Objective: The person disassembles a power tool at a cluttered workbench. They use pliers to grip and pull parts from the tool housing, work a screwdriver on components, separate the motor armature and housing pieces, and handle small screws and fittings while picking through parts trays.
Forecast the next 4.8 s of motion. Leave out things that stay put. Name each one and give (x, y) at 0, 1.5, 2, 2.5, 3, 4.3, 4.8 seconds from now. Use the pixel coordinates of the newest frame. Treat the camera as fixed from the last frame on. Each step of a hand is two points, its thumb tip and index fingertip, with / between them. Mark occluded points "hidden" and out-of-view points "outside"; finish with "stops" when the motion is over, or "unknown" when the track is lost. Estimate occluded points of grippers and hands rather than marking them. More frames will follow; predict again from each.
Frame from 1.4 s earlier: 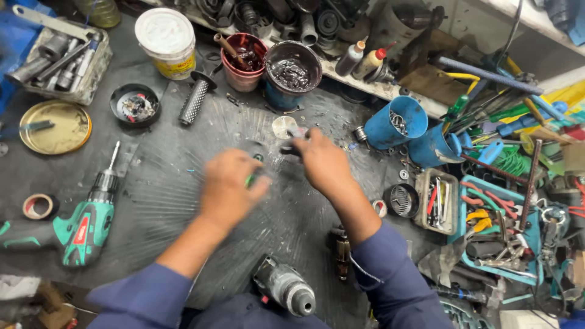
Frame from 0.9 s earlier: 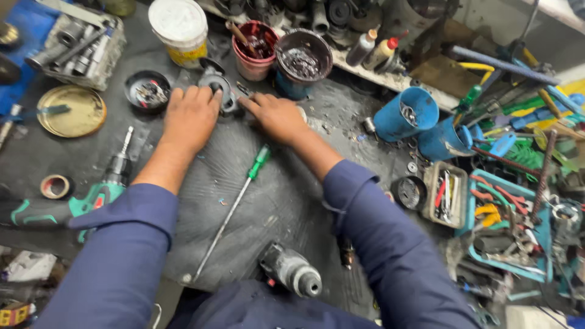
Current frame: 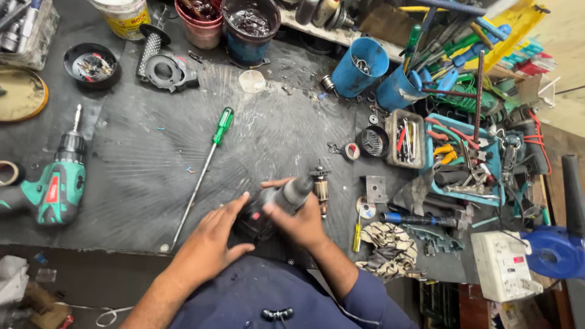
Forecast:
long green-handled screwdriver: (210, 157) (211, 160) (185, 155) stops
grey hammer drill housing: (277, 203) (265, 197) (252, 199) (256, 195) stops
small yellow screwdriver: (357, 233) (357, 233) (357, 233) (356, 229) (191, 226) (240, 208) (210, 221)
round selector knob with red button: (255, 216) (267, 205) (259, 206) stops
left hand: (251, 249)/(243, 193) (179, 221)/(179, 202) (169, 218)/(167, 203) (249, 223)/(252, 207) (208, 221)/(206, 220) (238, 215)/(234, 208) (222, 219)/(218, 212)
right hand: (265, 207)/(272, 185) (271, 234)/(290, 189) (277, 229)/(285, 188) (348, 241)/(360, 235) (283, 224)/(285, 217) (341, 186)/(354, 198) (451, 152)/(455, 154)

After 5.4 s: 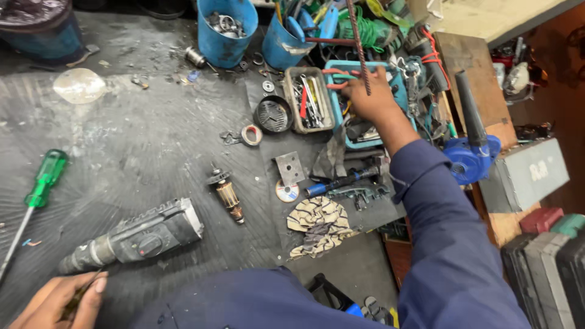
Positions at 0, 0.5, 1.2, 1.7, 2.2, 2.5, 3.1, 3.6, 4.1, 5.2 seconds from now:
small yellow screwdriver: (75, 300) (73, 301) (45, 272) (45, 272) (45, 272) (45, 272) (45, 272) (45, 272) (45, 272) (57, 244)
yellow-handled long-nose pliers: (348, 106) (425, 95) (203, 235) (203, 238) (226, 216) (249, 224) (245, 253) (247, 246) (175, 281) (208, 205)
striped cream rag: (318, 225) (318, 225) (318, 225) (315, 225) (209, 206) (220, 204) (212, 205) (246, 219) (387, 150) (355, 163)
left hand: (100, 276)/(94, 271) (97, 280)/(94, 271) (220, 277)/(207, 239) (206, 262)/(213, 247) (230, 250)/(226, 247) (238, 263)/(224, 259) (224, 266)/(234, 282) (242, 280)/(230, 269) (167, 318)/(152, 286) (61, 251)/(15, 242)
right hand: (349, 96)/(338, 91) (467, 83)/(463, 67) (240, 231)/(238, 197) (332, 222)/(337, 222) (241, 221)/(247, 196) (259, 197)/(256, 189) (277, 210)/(235, 186) (261, 230)/(262, 204) (387, 172)/(415, 153) (254, 147)/(230, 160)

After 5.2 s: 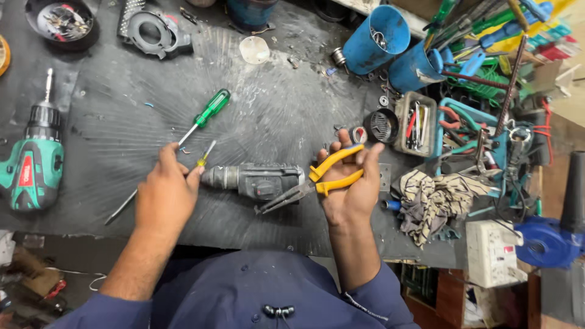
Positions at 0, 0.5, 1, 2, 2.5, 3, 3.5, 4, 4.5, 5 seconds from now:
small yellow screwdriver: (201, 164) (195, 167) (199, 165) (227, 186) (225, 175) (219, 176) (225, 185) (243, 209) (245, 225) (243, 218)
yellow-handled long-nose pliers: (320, 181) (294, 190) (274, 204) (271, 200) (269, 193) (265, 192) (270, 208) (273, 195) (281, 194) (285, 191)
left hand: (202, 170)/(177, 150) (193, 185)/(190, 161) (193, 183)/(186, 173) (225, 202)/(228, 189) (218, 189)/(226, 187) (227, 189)/(226, 190) (225, 196)/(233, 194) (238, 220)/(246, 208) (244, 221)/(248, 216) (238, 220)/(238, 218)
right hand: (384, 148)/(361, 150) (332, 212)/(315, 189) (282, 210)/(307, 200) (270, 210)/(286, 194) (271, 202)/(288, 192) (263, 199)/(282, 189) (256, 214)/(257, 200) (270, 213)/(261, 195) (274, 202)/(273, 174) (278, 196)/(282, 167)

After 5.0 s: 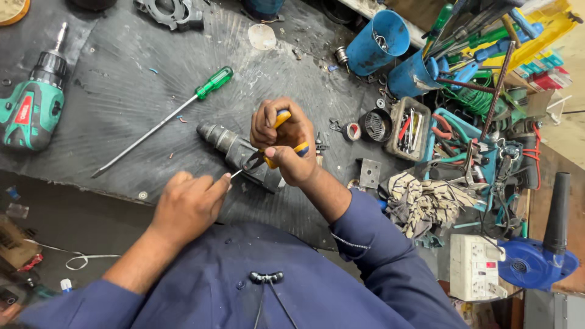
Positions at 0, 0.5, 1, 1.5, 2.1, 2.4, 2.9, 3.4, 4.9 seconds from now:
grey hammer drill housing: (239, 153) (239, 153) (239, 153) (239, 164) (263, 150) (254, 157) (240, 168) (254, 163) (239, 152)
small yellow screwdriver: (230, 177) (236, 173) (222, 117) (218, 99) (218, 99) (218, 99) (218, 99) (221, 101) (232, 175)
yellow-handled long-nose pliers: (274, 148) (277, 148) (269, 161) (264, 164) (243, 190) (253, 173) (246, 165) (329, 80) (266, 105)
left hand: (226, 186)/(227, 183) (225, 190)/(232, 178) (233, 178)/(239, 126) (248, 180)/(252, 163) (239, 187)/(263, 153) (246, 181)/(258, 152) (244, 177)/(249, 165) (234, 133)/(237, 118) (241, 178)/(239, 170)
right hand: (266, 151)/(274, 125) (266, 161)/(267, 137) (260, 172)/(256, 153) (258, 165)/(249, 149) (252, 199)/(225, 190) (260, 186)/(235, 175) (248, 173)/(226, 153) (307, 63)/(319, 53) (252, 175)/(257, 146)

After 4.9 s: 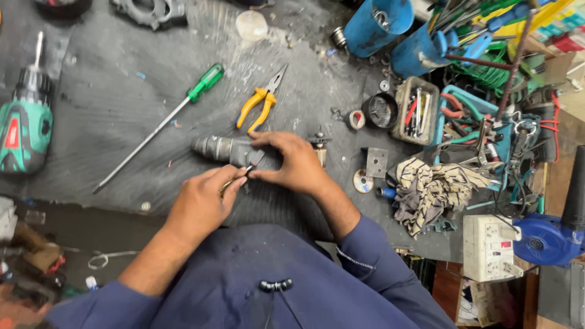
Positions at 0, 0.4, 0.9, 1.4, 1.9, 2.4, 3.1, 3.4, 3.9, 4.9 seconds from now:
grey hammer drill housing: (238, 153) (237, 151) (238, 148) (239, 145) (240, 146) (239, 149) (250, 159) (250, 159) (250, 159) (291, 188)
small yellow screwdriver: (230, 183) (242, 171) (249, 165) (249, 165) (257, 158) (210, 178) (245, 184) (226, 209) (87, 105) hidden
round selector knob with red button: (255, 162) (258, 158) (258, 155) (260, 149) (260, 150) (259, 155) (269, 195) (256, 199) (118, 103) (112, 96)
left hand: (242, 180)/(239, 173) (241, 183)/(240, 173) (246, 181)/(241, 173) (253, 172)/(249, 166) (254, 173)/(252, 166) (215, 187)/(217, 175) (259, 208)/(253, 186) (244, 207)/(245, 194) (113, 106)/(106, 98) (307, 169)/(308, 163)
right hand: (254, 175)/(256, 145) (257, 173)/(258, 145) (260, 173)/(257, 145) (262, 168)/(258, 140) (262, 168)/(257, 142) (260, 169)/(259, 145) (283, 187)/(272, 188) (264, 202)/(250, 185) (284, 201)/(302, 158) (279, 200)/(290, 161)

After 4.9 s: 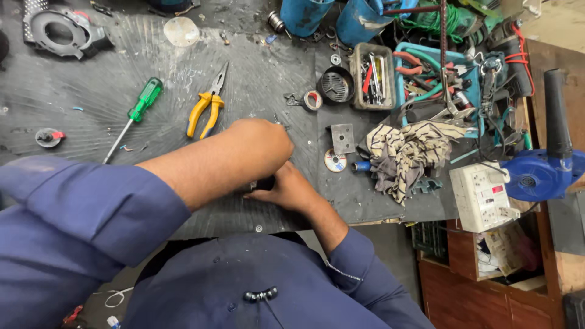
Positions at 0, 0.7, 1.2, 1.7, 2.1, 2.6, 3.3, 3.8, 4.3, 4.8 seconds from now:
grey hammer drill housing: (256, 184) (221, 157) (216, 160) (207, 166) (201, 170) (187, 168) (164, 152) (149, 146) stops
small yellow screwdriver: hidden hidden (229, 149) (217, 171) (207, 171) (197, 155) hidden hidden (218, 189) (204, 170)
metal gear and piston assembly: hidden (254, 175) (253, 171) (247, 182) (242, 182) (242, 182) (261, 181) (263, 191) stops
left hand: (267, 161)/(267, 155) (223, 184)/(230, 180) (228, 200)/(234, 142) (214, 186)/(225, 163) (207, 189)/(217, 166) (186, 205)/(201, 152) (181, 193)/(163, 147) (235, 208)/(228, 178) (258, 211)/(246, 184) (244, 197)/(229, 175)
right hand: (249, 199)/(251, 157) (252, 199)/(249, 150) (254, 192)/(250, 158) (240, 206)/(244, 168) (240, 200)/(240, 171) (258, 197)/(257, 170) (285, 184)/(264, 168) (284, 190)/(259, 171) (289, 197)/(259, 179) (282, 196)/(257, 180)

